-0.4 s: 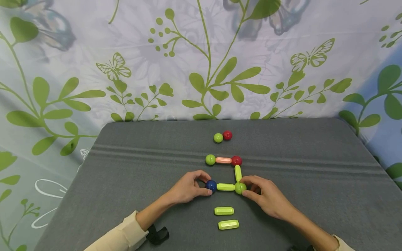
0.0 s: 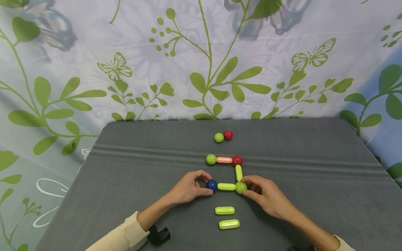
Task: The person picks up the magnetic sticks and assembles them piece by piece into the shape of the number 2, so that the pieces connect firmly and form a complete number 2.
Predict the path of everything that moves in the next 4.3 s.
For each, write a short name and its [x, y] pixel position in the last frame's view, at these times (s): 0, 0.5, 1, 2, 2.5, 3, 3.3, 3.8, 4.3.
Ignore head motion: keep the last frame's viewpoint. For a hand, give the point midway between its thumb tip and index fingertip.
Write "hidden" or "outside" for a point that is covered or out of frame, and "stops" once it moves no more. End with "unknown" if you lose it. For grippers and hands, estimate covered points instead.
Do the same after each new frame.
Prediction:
lime green magnetic stick: [225, 210] [225, 210] [224, 213] [214, 207] [201, 197] [205, 198] [213, 201] stops
left hand: [215, 187] [223, 198] [227, 211] [215, 207] [203, 194] [209, 197] [217, 200] [217, 200] [220, 201]

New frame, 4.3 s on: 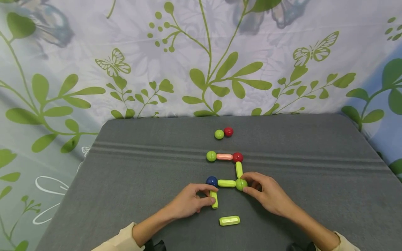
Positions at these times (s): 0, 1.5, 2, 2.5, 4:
left hand: [220, 198] [214, 191] [221, 150] [224, 133] [223, 135]

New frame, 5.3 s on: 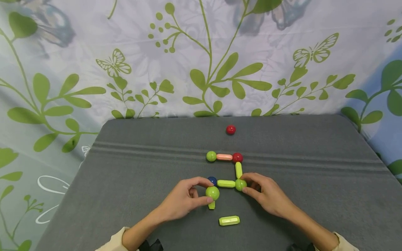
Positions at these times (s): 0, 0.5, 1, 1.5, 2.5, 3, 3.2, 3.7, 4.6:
green magnetic ball: [212, 193] [209, 215] stops
left hand: [217, 194] [214, 218] [215, 219] [216, 219] [219, 217] stops

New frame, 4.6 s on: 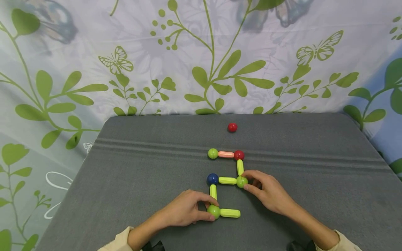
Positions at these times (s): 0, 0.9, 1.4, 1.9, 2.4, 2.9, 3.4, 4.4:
red magnetic ball: [232, 128] [232, 128] [232, 128] [232, 127] [232, 128] [233, 129] [237, 160] hidden
right hand: [245, 183] [245, 160] [241, 128] [235, 126] [235, 125] [236, 128] [240, 161] unknown

